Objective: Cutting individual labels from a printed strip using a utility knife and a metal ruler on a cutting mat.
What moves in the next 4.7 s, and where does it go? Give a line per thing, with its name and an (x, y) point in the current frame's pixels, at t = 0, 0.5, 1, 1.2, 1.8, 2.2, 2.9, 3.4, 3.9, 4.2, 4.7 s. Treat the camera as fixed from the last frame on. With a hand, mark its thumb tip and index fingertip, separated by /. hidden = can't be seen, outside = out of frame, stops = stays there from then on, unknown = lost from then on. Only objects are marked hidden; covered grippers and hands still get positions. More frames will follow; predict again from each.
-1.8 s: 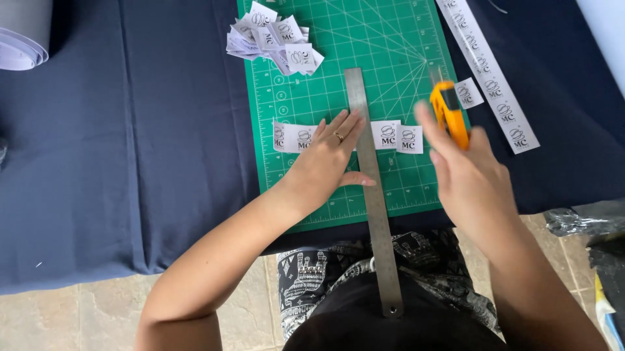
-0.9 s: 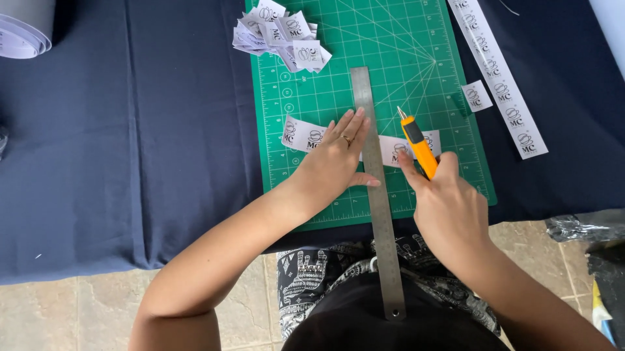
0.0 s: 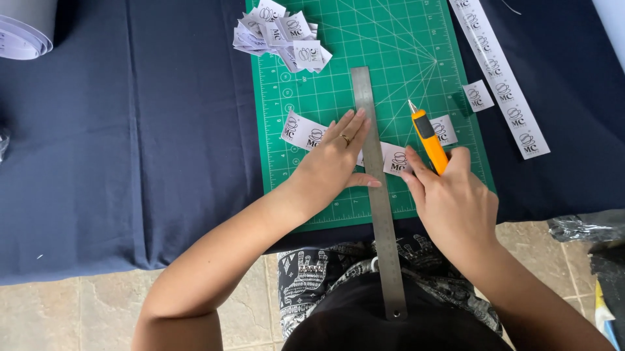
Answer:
yellow utility knife: (428, 139) (452, 117) (422, 151) (451, 181) (458, 195) (485, 187) (450, 201) (459, 200) stops
metal ruler: (378, 193) (378, 195) (384, 190) (384, 189) (389, 171) (403, 161) (387, 174) stops
short printed label strip: (344, 144) (336, 144) (349, 139) (344, 138) (356, 132) (369, 124) (361, 125) stops
white MC label: (443, 130) (468, 115) (460, 111) stops
white MC label: (396, 161) (426, 139) (430, 132) stops
left hand: (378, 187)/(368, 121) (377, 187)/(368, 121) (376, 165)/(378, 108) (322, 142)/(348, 130) (388, 155)/(370, 124) (400, 167)/(375, 123) (400, 174)/(382, 117) (398, 186)/(376, 117) stops
right hand: (404, 178)/(409, 153) (425, 154)/(436, 129) (386, 201)/(401, 172) (392, 235)/(425, 234) (406, 246)/(431, 237) (426, 228)/(453, 225) (404, 248)/(421, 239) (409, 247)/(426, 238) (411, 245)/(425, 232) stops

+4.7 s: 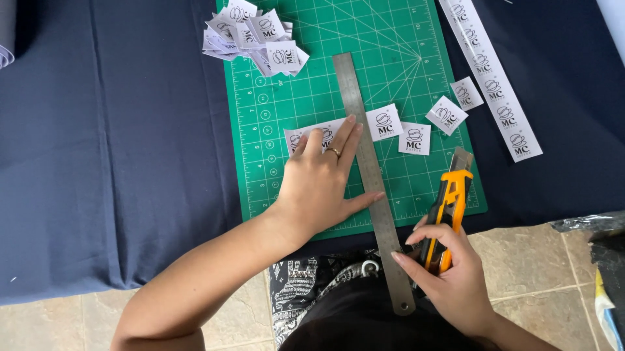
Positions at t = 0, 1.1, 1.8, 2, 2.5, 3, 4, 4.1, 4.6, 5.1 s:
yellow utility knife: (448, 208) (399, 149) (388, 155) (395, 172) (424, 177) (428, 105) (419, 203) stops
short printed label strip: (343, 133) (344, 131) (345, 131) (345, 131) (330, 132) (323, 136) (343, 132) (349, 131) stops
white MC label: hidden hidden hidden (384, 122) (384, 122) (405, 116) (419, 102) stops
right hand: (399, 257)/(409, 241) (398, 176)/(399, 127) (391, 188)/(387, 133) (398, 207)/(393, 149) (431, 218)/(424, 154) (412, 136)/(429, 129) (381, 260)/(382, 210) (379, 258)/(381, 209) (372, 260)/(381, 207) (369, 262)/(378, 207)

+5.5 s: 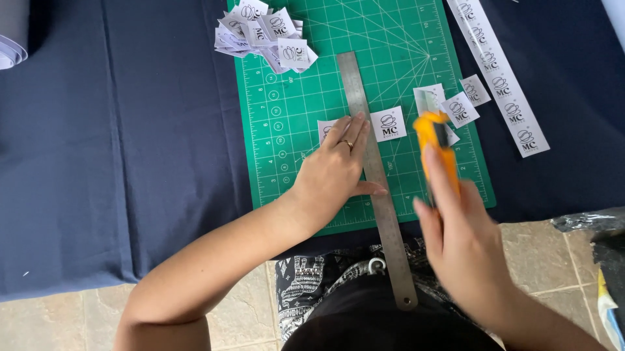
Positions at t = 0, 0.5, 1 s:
yellow utility knife: (436, 151) (396, 146) (398, 163)
right hand: (415, 208)/(425, 157) (404, 185)/(404, 133) (407, 198)/(401, 145)

